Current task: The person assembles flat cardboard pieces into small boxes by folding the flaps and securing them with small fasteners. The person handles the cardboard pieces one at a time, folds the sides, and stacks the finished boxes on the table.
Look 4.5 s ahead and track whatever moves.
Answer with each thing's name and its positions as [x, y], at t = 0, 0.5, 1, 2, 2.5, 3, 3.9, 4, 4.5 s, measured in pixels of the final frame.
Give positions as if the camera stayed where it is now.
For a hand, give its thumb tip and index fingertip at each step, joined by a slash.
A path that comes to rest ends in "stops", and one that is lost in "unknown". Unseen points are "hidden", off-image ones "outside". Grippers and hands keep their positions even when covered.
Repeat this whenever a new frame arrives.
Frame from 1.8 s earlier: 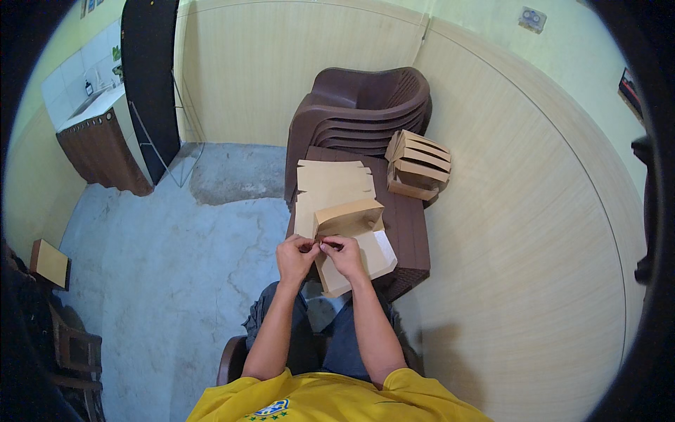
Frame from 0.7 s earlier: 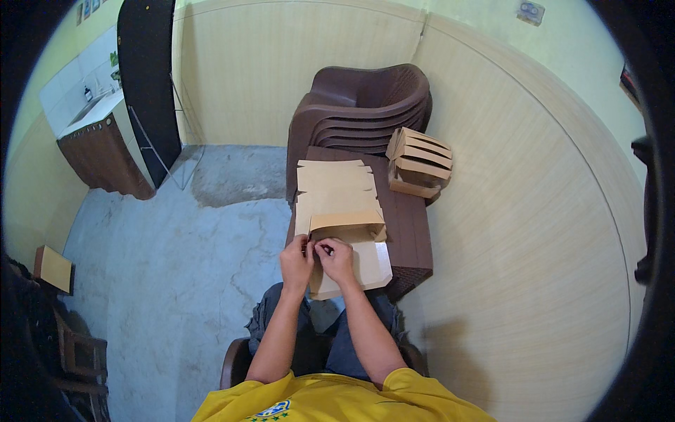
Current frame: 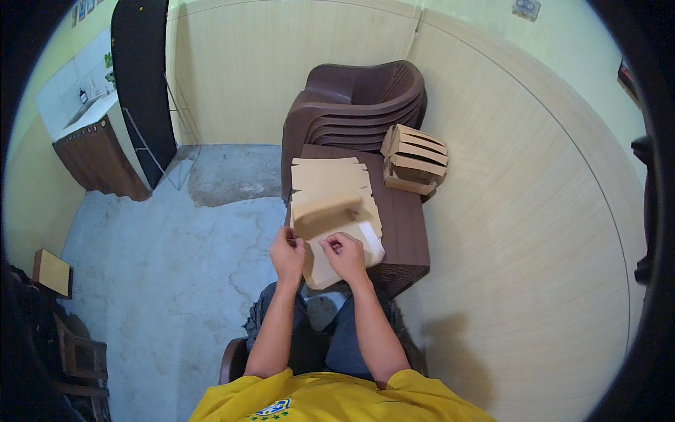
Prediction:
partly folded brown cardboard box: [335, 238] [328, 234] [336, 267] [332, 277] [333, 275] [329, 276] [340, 272] stops
left hand: [298, 239]/[292, 234] [303, 267]/[287, 247] [300, 228]/[299, 213] [328, 249]/[334, 227] [320, 238]/[320, 230] [324, 241]/[326, 227] [328, 247]/[328, 234] stops
right hand: [323, 241]/[330, 240] [361, 237]/[376, 217] [354, 237]/[342, 217] [334, 238]/[330, 237] [341, 235]/[334, 236] [330, 245]/[331, 240] [329, 252]/[332, 244] [333, 251]/[335, 245] [337, 249]/[342, 242]

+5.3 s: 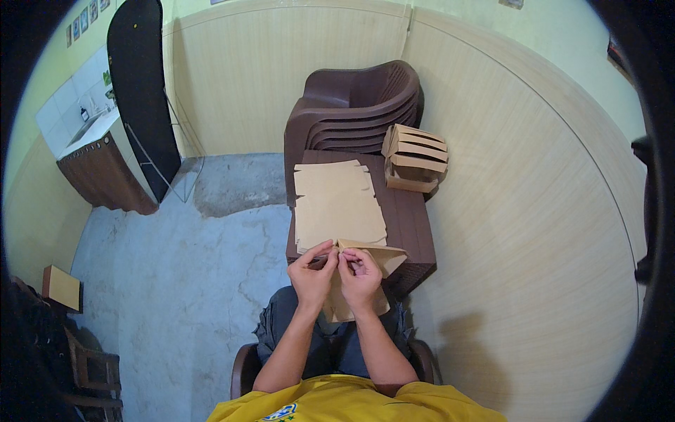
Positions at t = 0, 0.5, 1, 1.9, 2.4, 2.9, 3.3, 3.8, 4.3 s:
partly folded brown cardboard box: [353, 277] [359, 279] [362, 274] [370, 278] [375, 277] [378, 279] [376, 277] [383, 284] [382, 288]
left hand: [333, 251]/[329, 241] [339, 253]/[335, 243] [343, 257]/[342, 248] [343, 258]/[340, 250] [341, 256]/[339, 249] [342, 255]/[340, 249] [346, 257]/[342, 251] [347, 256]/[345, 250] [346, 254]/[340, 246]
right hand: [340, 256]/[344, 248] [345, 257]/[347, 250] [350, 252]/[348, 246] stops

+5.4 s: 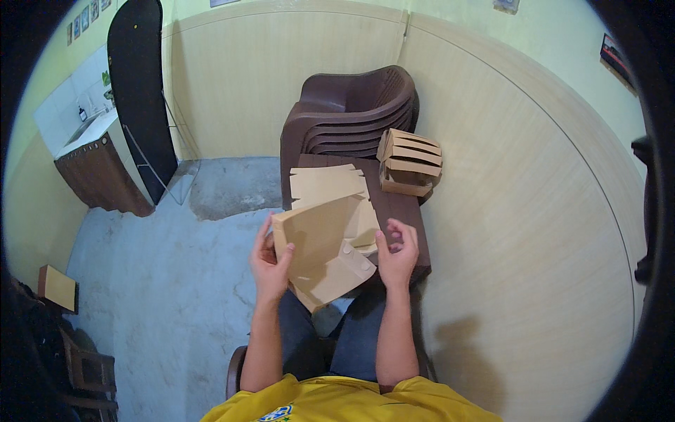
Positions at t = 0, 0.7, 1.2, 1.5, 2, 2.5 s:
partly folded brown cardboard box: [325, 248] [340, 273] [332, 282] [328, 280] [327, 280] [323, 277]
left hand: [292, 246]/[273, 216] [328, 249]/[319, 236] [336, 252]/[325, 243] [342, 256]/[330, 247] [343, 257]/[334, 246] [339, 253]/[338, 246]
right hand: [376, 232]/[385, 220] [357, 243]/[358, 236] [346, 250]/[348, 248] [346, 253]/[344, 246] stops

